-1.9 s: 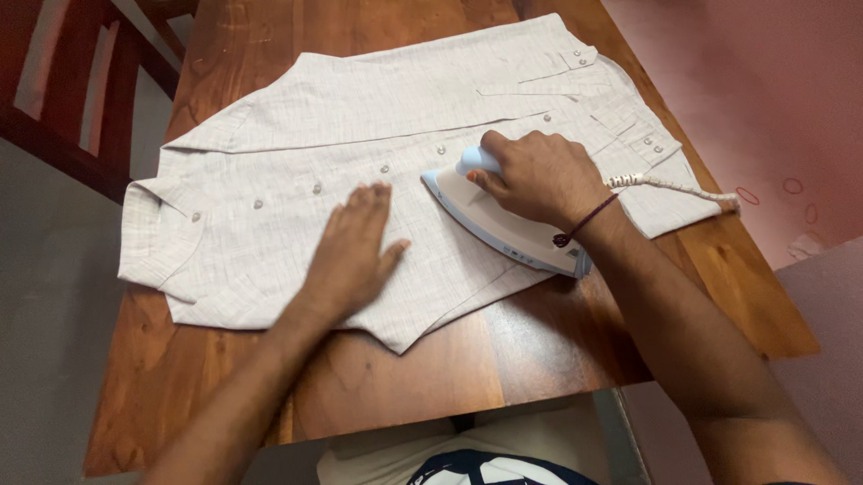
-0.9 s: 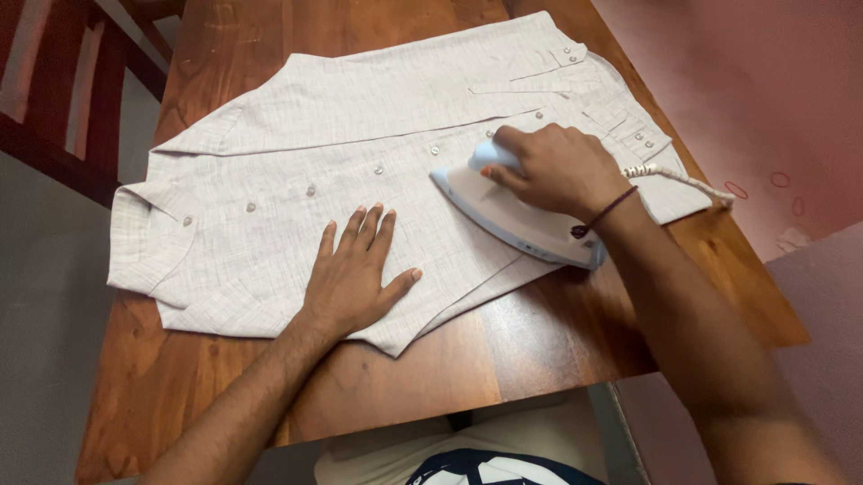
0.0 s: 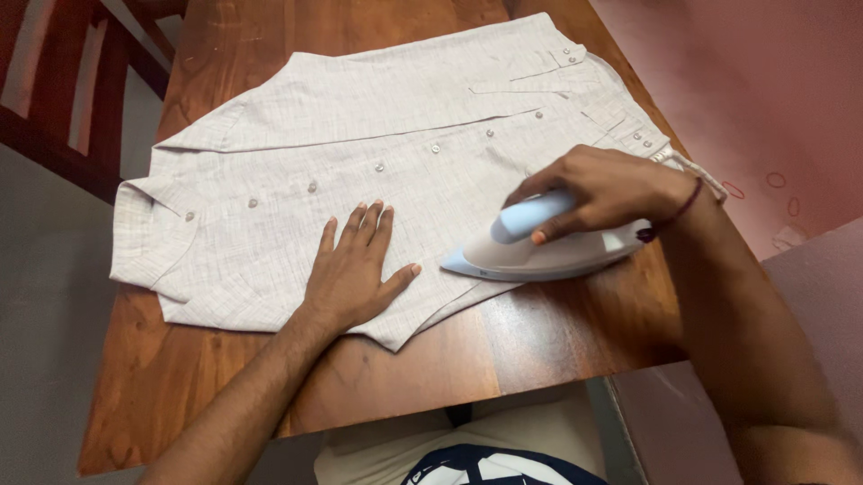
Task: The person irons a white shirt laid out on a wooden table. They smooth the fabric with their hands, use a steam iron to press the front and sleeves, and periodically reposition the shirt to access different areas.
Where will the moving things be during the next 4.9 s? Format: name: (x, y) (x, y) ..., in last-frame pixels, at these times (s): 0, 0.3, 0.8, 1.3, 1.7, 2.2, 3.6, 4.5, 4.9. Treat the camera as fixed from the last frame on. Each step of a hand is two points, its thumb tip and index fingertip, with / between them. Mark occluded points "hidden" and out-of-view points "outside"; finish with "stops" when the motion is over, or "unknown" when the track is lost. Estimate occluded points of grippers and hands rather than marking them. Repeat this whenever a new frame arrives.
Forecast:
blue and white steam iron: (546, 245) (567, 194) (571, 206) (619, 183) (615, 176) (532, 179) (629, 172) (385, 273) (396, 276)
right hand: (530, 245)/(503, 202) (565, 179)/(540, 137) (562, 202)/(541, 171) (622, 174)/(599, 141) (626, 162)/(599, 130) (516, 159)/(506, 133) (610, 133)/(623, 111) (362, 264)/(354, 227) (351, 252)/(370, 225)

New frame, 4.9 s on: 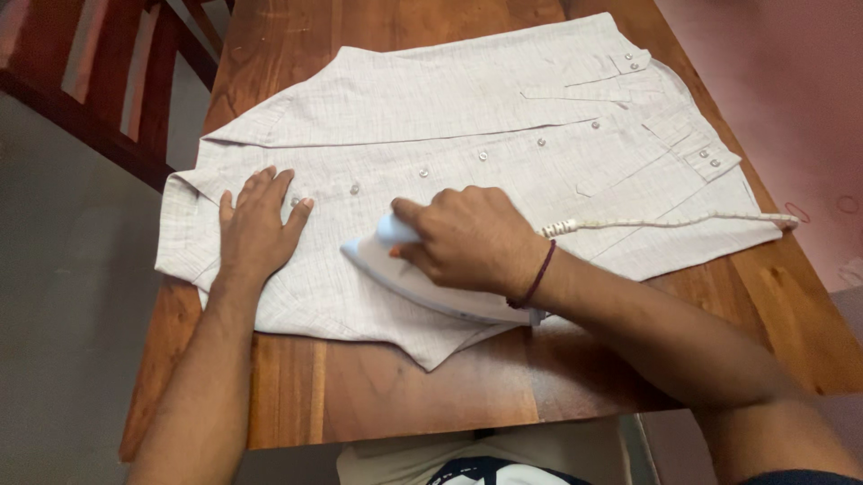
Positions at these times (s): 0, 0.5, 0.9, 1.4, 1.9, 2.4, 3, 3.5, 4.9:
white button-up shirt: (445, 182) (445, 182) (445, 182) (445, 182) (445, 182) (444, 188) (429, 203) stops
blue and white steam iron: (438, 276) (531, 246) (588, 228) (590, 231) (590, 272) (743, 191) (797, 97) (728, 61) (705, 51)
left hand: (307, 203)/(287, 174) (307, 201)/(288, 173) (307, 201)/(287, 172) (307, 201)/(287, 173) (306, 200)/(286, 173) (305, 206)/(283, 175) (276, 247)/(259, 205) (278, 252)/(261, 211) (401, 239)/(388, 194)
right hand: (395, 251)/(413, 223) (490, 197)/(514, 188) (551, 169)/(574, 160) (557, 183)/(577, 162) (579, 260)/(575, 207) (790, 226)/(775, 233) (819, 96)/(843, 79) (732, 51)/(789, 26) (587, 155)/(631, 97)

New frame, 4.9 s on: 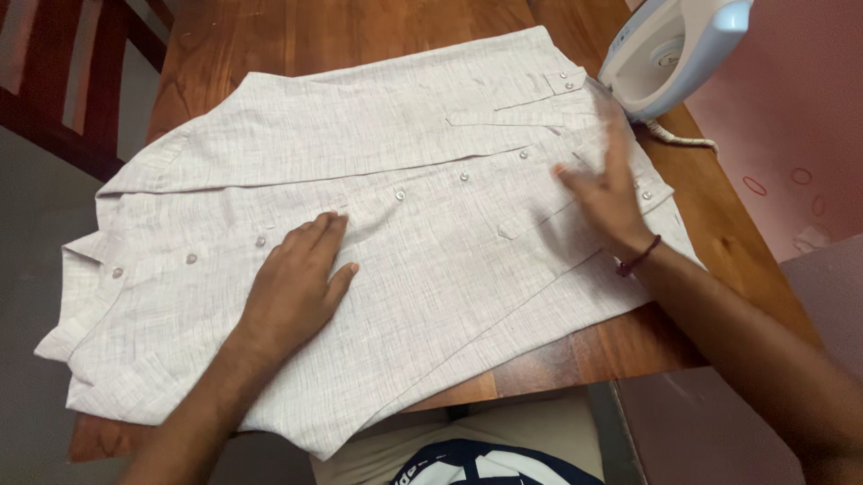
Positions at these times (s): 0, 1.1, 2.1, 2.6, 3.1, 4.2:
white button-up shirt: (380, 232) (379, 244) (386, 258) (386, 259) (387, 259) (394, 258)
left hand: (353, 266)/(338, 217) outside/(349, 461) (287, 144)/(283, 154) (270, 127)/(230, 64) (153, 214)/(118, 180) (162, 401)/(75, 382)
right hand: (554, 165)/(600, 103) (693, 452)/(668, 448) (467, 133)/(470, 135) (444, 103)/(434, 73) (429, 149)/(417, 130) (180, 155)/(189, 142)

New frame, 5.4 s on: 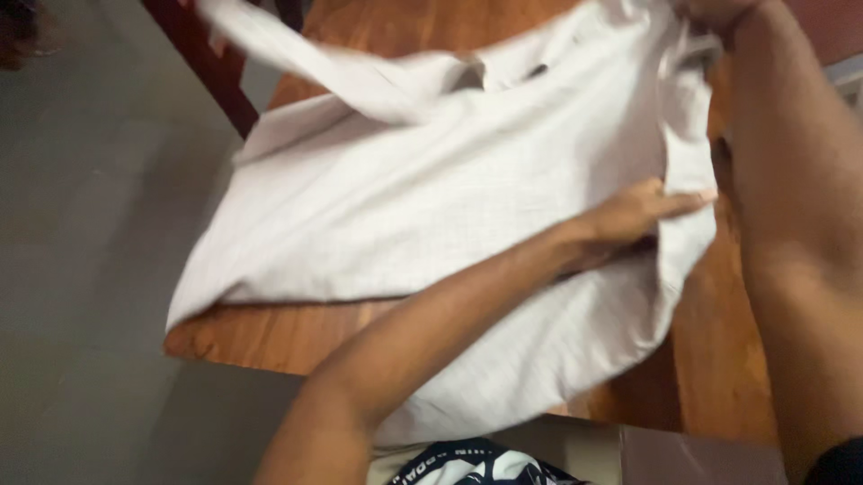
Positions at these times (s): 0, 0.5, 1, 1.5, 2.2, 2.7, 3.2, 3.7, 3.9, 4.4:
white button-up shirt: (458, 202) (460, 185) (480, 179) (481, 177) (500, 183) (479, 223) (463, 224) (463, 236) (455, 242) (466, 262)
left hand: (713, 199)/(716, 212) (654, 237)/(663, 225) (386, 302)/(398, 250) (278, 130)/(288, 100) (257, 165)/(266, 149) (279, 255)/(273, 221) (329, 233)/(313, 184) (318, 275)/(296, 209) (372, 236)/(368, 205) (395, 211)/(390, 202)
right hand: (678, 1)/outside (611, 64)/(618, 27) (448, 277)/(456, 254) (498, 154)/(506, 147) (514, 235)/(482, 223) (529, 270)/(500, 252) (504, 331)/(486, 251) (542, 319)/(513, 267) (541, 187)/(528, 156) (509, 84)/(498, 82)

